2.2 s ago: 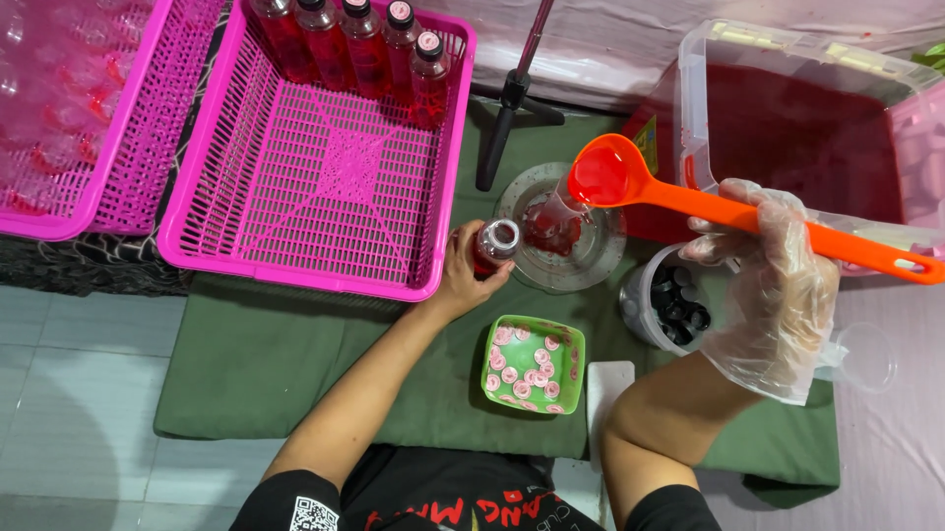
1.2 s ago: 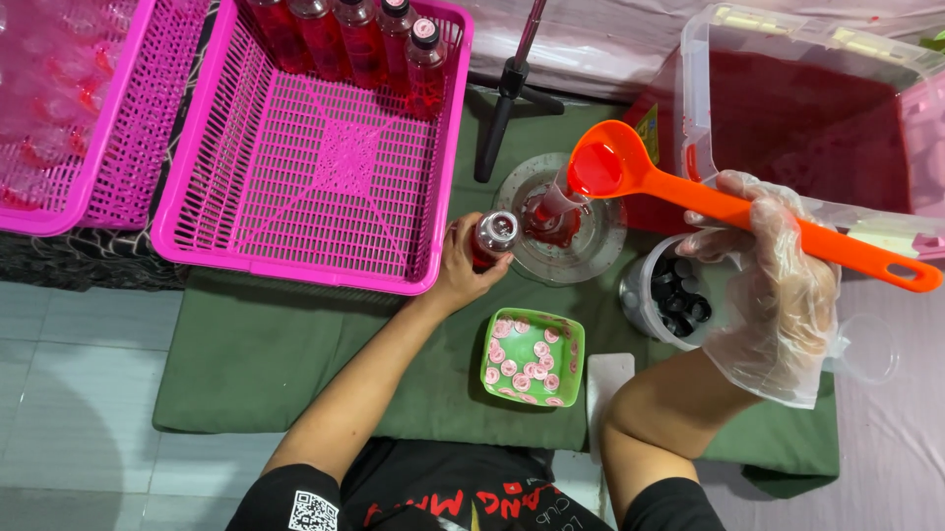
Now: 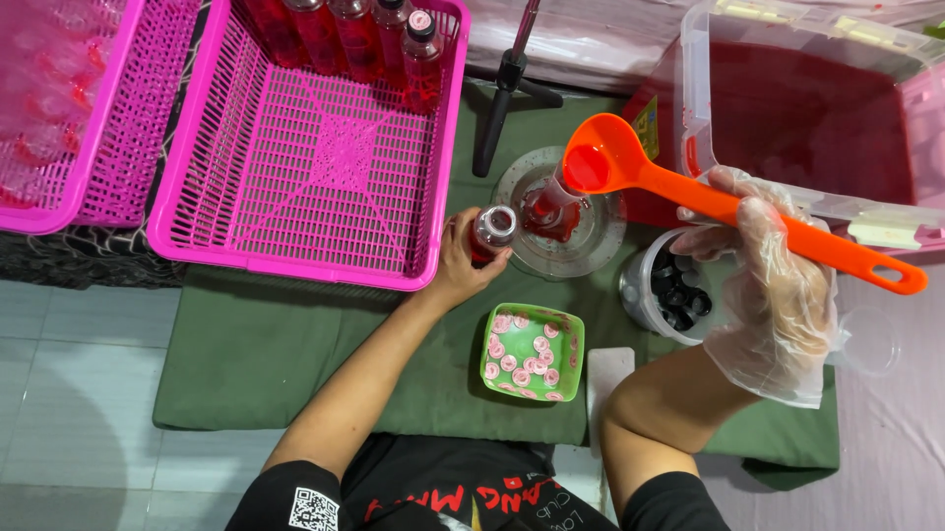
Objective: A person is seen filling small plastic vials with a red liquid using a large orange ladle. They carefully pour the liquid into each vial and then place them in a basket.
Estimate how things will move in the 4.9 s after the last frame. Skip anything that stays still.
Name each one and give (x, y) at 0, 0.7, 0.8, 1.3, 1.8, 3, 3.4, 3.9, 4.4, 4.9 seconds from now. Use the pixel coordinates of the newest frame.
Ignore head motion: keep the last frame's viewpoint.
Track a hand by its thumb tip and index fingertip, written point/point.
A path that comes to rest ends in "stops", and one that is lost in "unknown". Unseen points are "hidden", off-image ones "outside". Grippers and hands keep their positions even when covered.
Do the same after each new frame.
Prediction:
large orange ladle: (715, 204) (712, 207) (713, 205) (736, 185) (829, 142) (736, 128) (731, 120) stops
clear plastic measuring cylinder: (554, 201) (554, 201) (554, 201) (554, 201) (554, 201) (554, 201) (554, 201) (562, 195) (567, 181) (576, 148)
right hand: (751, 195)/(714, 174) (743, 194)/(711, 172) (744, 198)/(708, 173) (794, 184)/(750, 162) (894, 167)/(870, 138) (812, 172)/(835, 176) (573, 176)/(644, 114) (546, 202)/(575, 162) (536, 190)/(563, 159) (538, 163)/(579, 107)

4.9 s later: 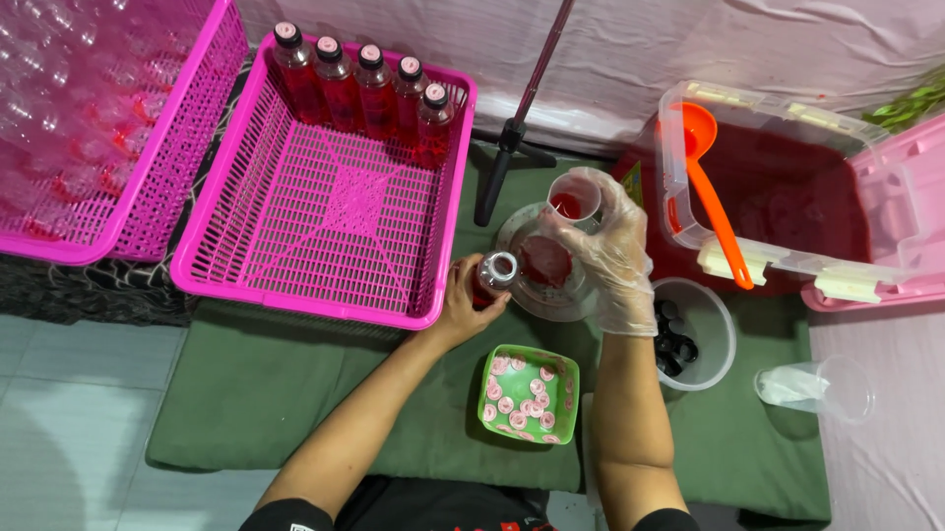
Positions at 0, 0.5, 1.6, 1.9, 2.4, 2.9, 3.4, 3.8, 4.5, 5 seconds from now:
clear plastic measuring cylinder: (570, 207) (556, 225) (534, 254) (534, 254) (533, 255) (535, 254) (534, 255) stops
right hand: (536, 218)/(571, 172) (528, 245)/(547, 199) (520, 265)/(518, 228) (520, 259)/(518, 228) (518, 257)/(520, 230) (521, 259)/(519, 226) (524, 255)/(520, 229) (517, 256)/(518, 228) (519, 257)/(520, 232) (524, 257)/(518, 237)

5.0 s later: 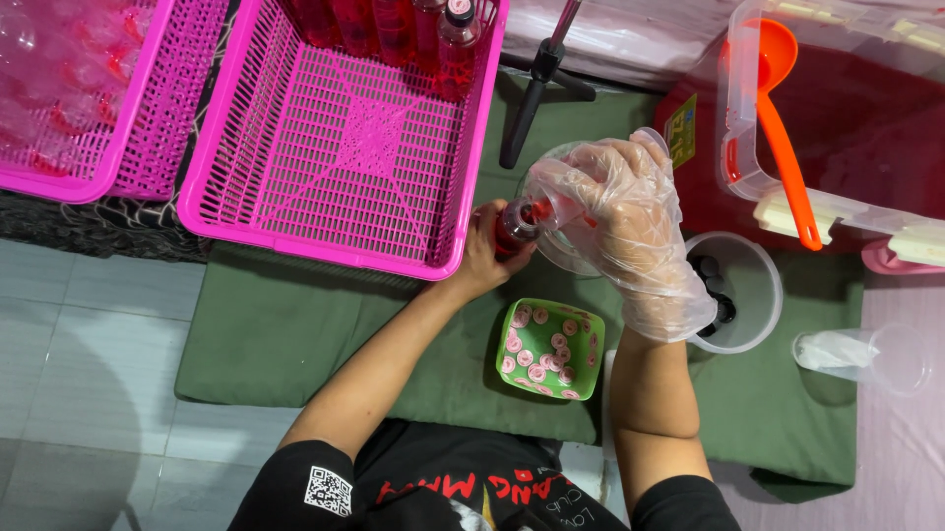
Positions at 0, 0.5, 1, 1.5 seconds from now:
clear plastic measuring cylinder: (561, 207) (557, 199) (565, 201) (581, 203)
right hand: (557, 204)/(552, 180) (541, 197)/(540, 176) (538, 194)/(538, 177) (549, 215)/(570, 171)

